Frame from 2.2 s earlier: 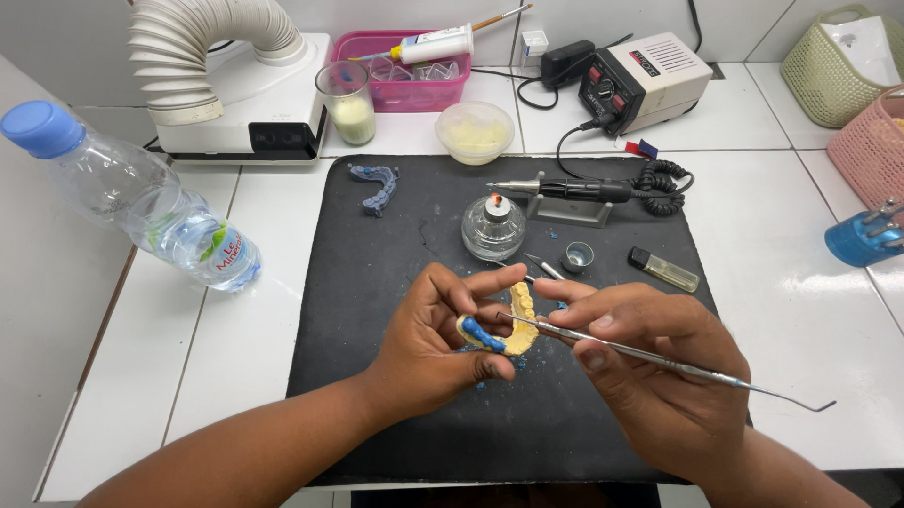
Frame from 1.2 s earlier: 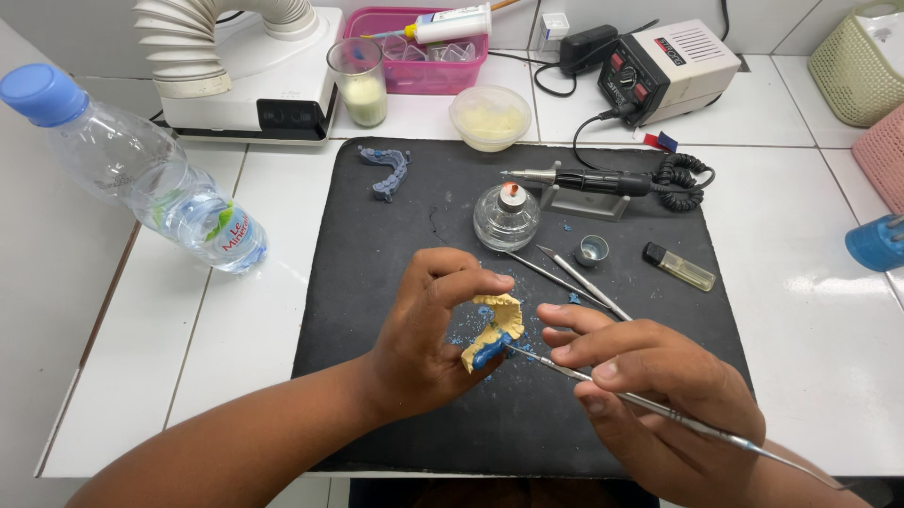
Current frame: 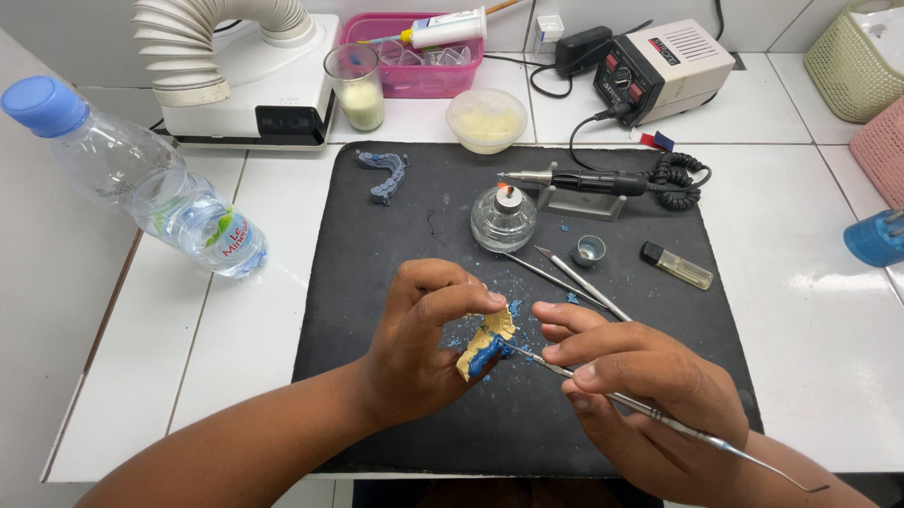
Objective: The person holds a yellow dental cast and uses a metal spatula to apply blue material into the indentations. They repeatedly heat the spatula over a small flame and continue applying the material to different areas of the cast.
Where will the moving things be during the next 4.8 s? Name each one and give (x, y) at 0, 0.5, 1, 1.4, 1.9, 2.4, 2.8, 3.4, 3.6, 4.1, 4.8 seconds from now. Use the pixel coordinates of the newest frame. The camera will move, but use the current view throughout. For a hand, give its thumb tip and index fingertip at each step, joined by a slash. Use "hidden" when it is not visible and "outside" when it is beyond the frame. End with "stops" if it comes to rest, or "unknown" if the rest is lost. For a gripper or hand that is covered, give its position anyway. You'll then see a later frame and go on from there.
yellow dental cast with blue wax: (487, 340) (488, 342) (486, 343) (488, 346) (489, 346) (479, 302) (455, 268) (488, 272) (491, 270) (494, 251) (485, 245)
double-ended metal wax spatula: (661, 416) (662, 417) (664, 417) (666, 419) (665, 420) (692, 287) (594, 259) (582, 269) (589, 270) (597, 260) (595, 259)
left hand: (516, 345)/(495, 300) (515, 346)/(493, 301) (515, 347)/(493, 303) (517, 349)/(495, 305) (518, 351)/(496, 308) (504, 318)/(474, 261) (471, 298)/(450, 208) (494, 315)/(470, 209) (487, 316)/(469, 206) (497, 302)/(465, 209) (492, 294)/(460, 206)
right hand: (570, 391)/(582, 372) (574, 389)/(586, 370) (576, 392)/(587, 370) (576, 395)/(587, 372) (577, 396)/(588, 374) (636, 283)/(638, 265) (559, 277)/(565, 273) (548, 288)/(557, 286) (549, 294)/(558, 288) (556, 279)/(567, 278) (557, 282)/(567, 277)

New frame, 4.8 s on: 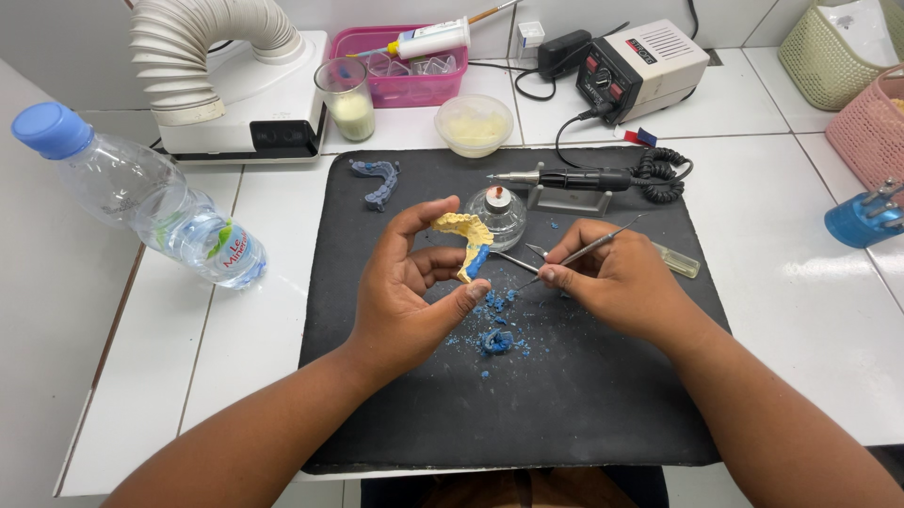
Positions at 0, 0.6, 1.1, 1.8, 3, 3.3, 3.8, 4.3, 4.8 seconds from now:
yellow dental cast with blue wax: (473, 241) (466, 237) (466, 234) (465, 237) (472, 273) (477, 278) stops
double-ended metal wax spatula: (582, 251) (611, 236) (586, 196) (582, 196) (640, 309) (636, 313) (636, 315) (638, 318) (642, 321)
left hand: (483, 287)/(448, 205) (477, 285)/(434, 199) (478, 283)/(437, 200) (477, 284)/(429, 201) (491, 320)/(440, 254) (495, 324)/(447, 258) (499, 332)/(446, 268) stops
right hand: (546, 275)/(557, 270) (564, 258)/(572, 250) (548, 192)/(557, 187) (542, 194)/(551, 187) (590, 311)/(601, 292) (579, 313)/(591, 292) stops

